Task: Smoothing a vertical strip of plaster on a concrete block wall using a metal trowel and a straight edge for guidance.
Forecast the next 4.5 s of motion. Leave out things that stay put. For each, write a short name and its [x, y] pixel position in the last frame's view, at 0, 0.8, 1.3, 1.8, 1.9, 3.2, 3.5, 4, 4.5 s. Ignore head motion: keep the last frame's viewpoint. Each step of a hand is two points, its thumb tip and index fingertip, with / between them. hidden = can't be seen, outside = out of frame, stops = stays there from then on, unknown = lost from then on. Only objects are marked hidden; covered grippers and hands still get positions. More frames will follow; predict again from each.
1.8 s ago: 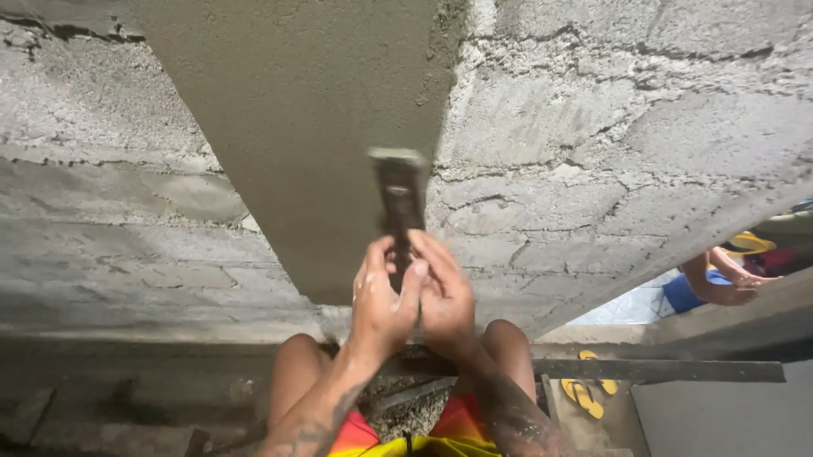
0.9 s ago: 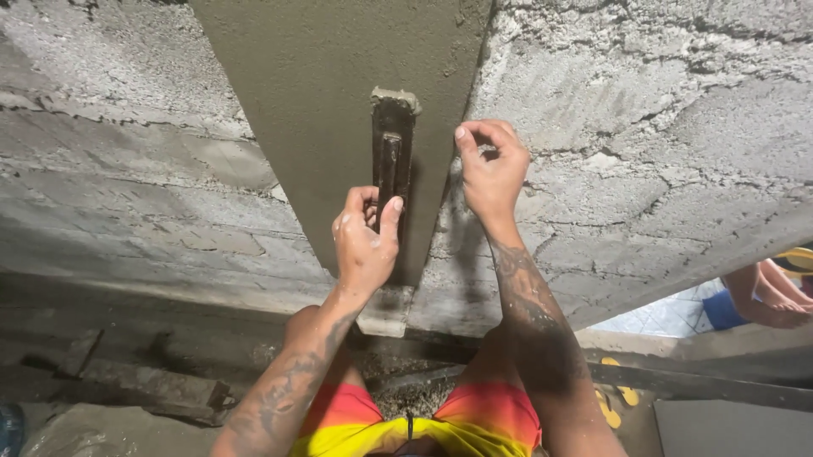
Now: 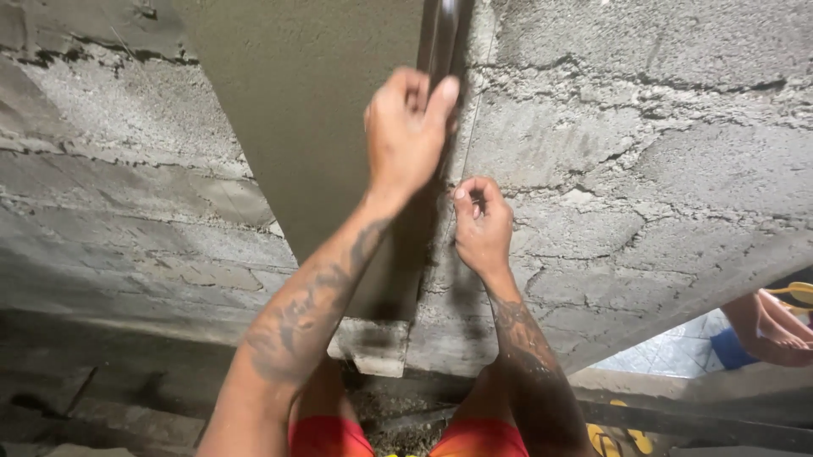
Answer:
dark rectangular plastering trowel: [440, 38] [428, 113] [427, 123] [425, 156] [435, 61] [434, 100] [422, 86] [336, 82] [350, 85]
left hand: [453, 93]/[435, 106] [431, 152]/[433, 159] [431, 163]/[432, 170] [431, 186]/[429, 191] [440, 106]/[441, 124] [469, 56]/[449, 85] [436, 126]/[436, 145] [361, 116]/[358, 131] [375, 112]/[370, 132]
right hand: [462, 190]/[459, 194] [465, 196]/[463, 199] [464, 191]/[460, 197] [461, 193]/[457, 197] [460, 194]/[457, 197] [453, 208]/[453, 207] [450, 213]/[450, 211] [447, 219]/[444, 217] [443, 221]/[443, 219]

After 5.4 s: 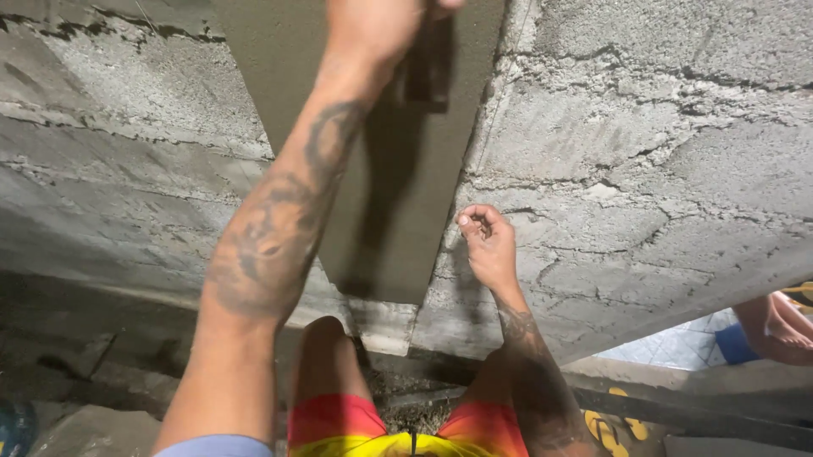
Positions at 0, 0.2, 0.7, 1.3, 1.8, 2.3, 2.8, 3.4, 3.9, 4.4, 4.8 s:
dark rectangular plastering trowel: [431, 51] [437, 65] [332, 95] [476, 280] [503, 297] [532, 335] [534, 285] [527, 87] [499, 80] [500, 70] [500, 81]
left hand: [470, 42]/[460, 72] [446, 88]/[437, 109] [346, 106]/[348, 125] [469, 297]/[471, 291] [395, 336]/[395, 340] [416, 327]/[406, 315] [425, 323]/[424, 318] [415, 319]/[418, 307] stops
right hand: [462, 216]/[463, 211] [460, 217]/[461, 212] [449, 230]/[451, 217] [471, 296]/[474, 296] [506, 301]/[504, 306] [540, 346]/[540, 365] [541, 295]/[545, 319] [530, 100]/[520, 88] [505, 65]/[495, 70] [517, 31]/[504, 45] [514, 59]/[503, 59]

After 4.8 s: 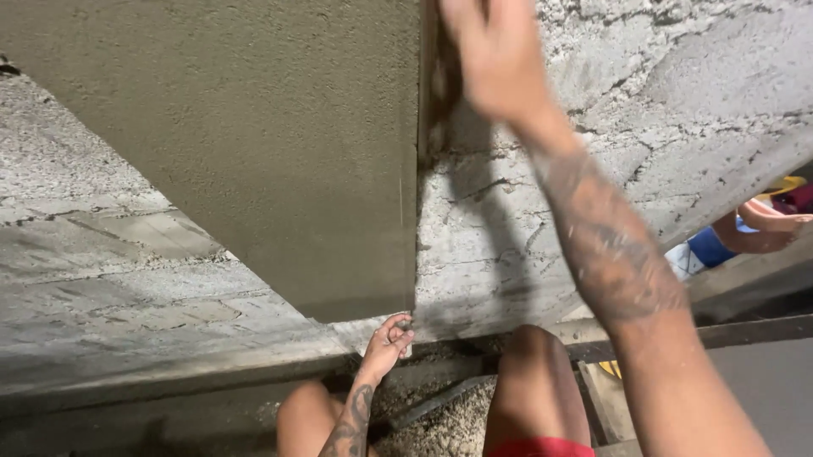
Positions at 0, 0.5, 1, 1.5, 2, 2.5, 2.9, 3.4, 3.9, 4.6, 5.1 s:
dark rectangular plastering trowel: [434, 57] [438, 105] [433, 122] [456, 44] [429, 178] [505, 75] [636, 80] [571, 142] [479, 152] [416, 270] [346, 162]
left hand: [412, 333]/[413, 321] [412, 336]/[413, 321] [411, 334]/[411, 319] [408, 334]/[409, 319] [410, 338]/[411, 323] [425, 323]/[423, 307] [430, 324]/[418, 303] [428, 339]/[425, 329] [423, 348]/[418, 340] [463, 339]/[444, 307] [367, 203]/[344, 198]
right hand: [445, 23]/[430, 27] [444, 68]/[433, 84] [438, 105]/[430, 106] [462, 20]/[464, 26] [430, 173]/[420, 161] outside [684, 33]/[661, 40] [584, 155]/[578, 163] [489, 161]/[481, 162] [472, 311]/[428, 277] [684, 247]/[569, 175]

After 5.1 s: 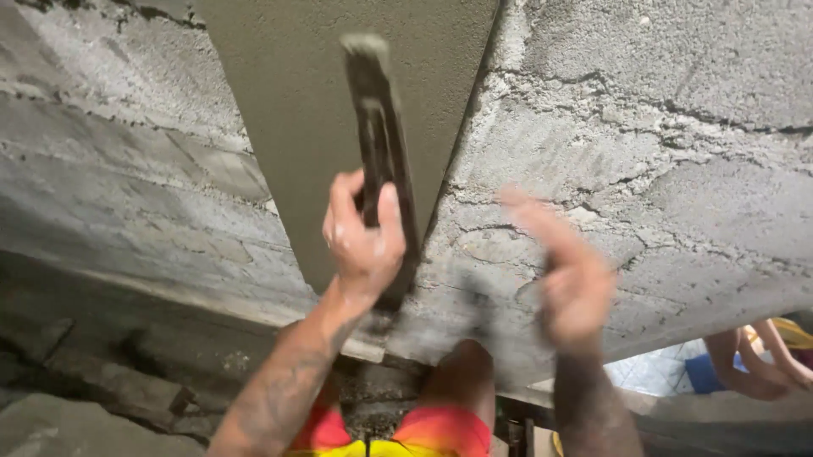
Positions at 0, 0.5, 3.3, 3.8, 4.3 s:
dark rectangular plastering trowel: [381, 159] [457, 63] [478, 44] [458, 41] [411, 167]
left hand: [384, 190]/[371, 182] [457, 73]/[442, 67] outside outside [410, 192]/[400, 195]
right hand: [556, 275]/[514, 215] [739, 46]/outside unknown

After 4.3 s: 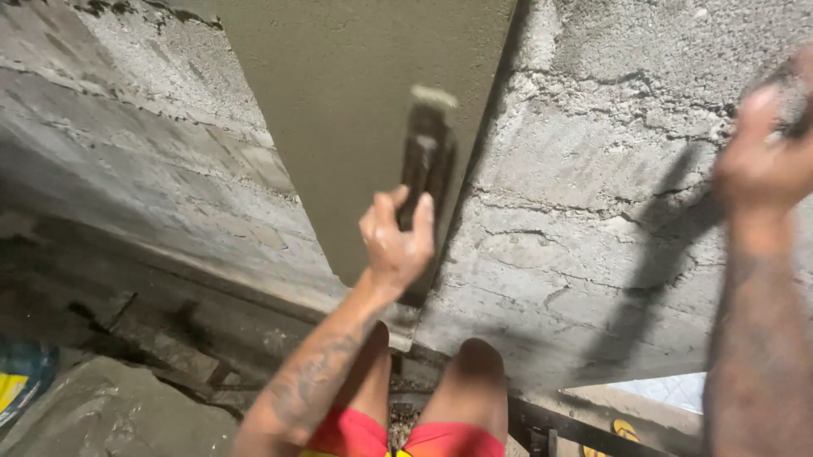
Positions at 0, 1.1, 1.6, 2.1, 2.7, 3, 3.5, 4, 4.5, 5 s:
dark rectangular plastering trowel: [423, 171] [482, 122] [460, 190] [485, 129] [462, 267] [447, 293] [457, 293] [470, 306] [474, 310] [477, 315]
left hand: [421, 197]/[411, 199] [385, 324]/[390, 311] [370, 329]/[375, 319] [378, 329]/[383, 322] [404, 311]/[402, 302] [441, 297]/[425, 289] [447, 254]/[433, 255] [453, 184]/[432, 185] [441, 173]/[420, 180] [447, 174]/[424, 179]

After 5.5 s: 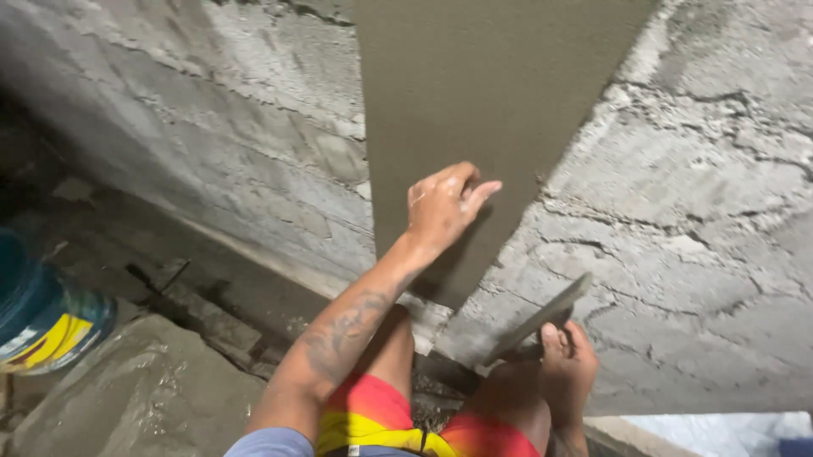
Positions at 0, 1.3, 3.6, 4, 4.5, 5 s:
dark rectangular plastering trowel: [540, 320] [493, 270] [464, 276] [506, 299] [541, 208] [516, 221]
left hand: [496, 186]/[471, 186] [470, 308]/[466, 281] [465, 299]/[464, 295] [505, 325]/[496, 320] [433, 367]/[437, 371] [427, 374]/[430, 373]
right hand: [551, 329]/[556, 322] [487, 272]/[498, 281] [733, 148]/[792, 125] [494, 315]/[510, 313] [550, 213]/[548, 207] [526, 211]/[522, 215]

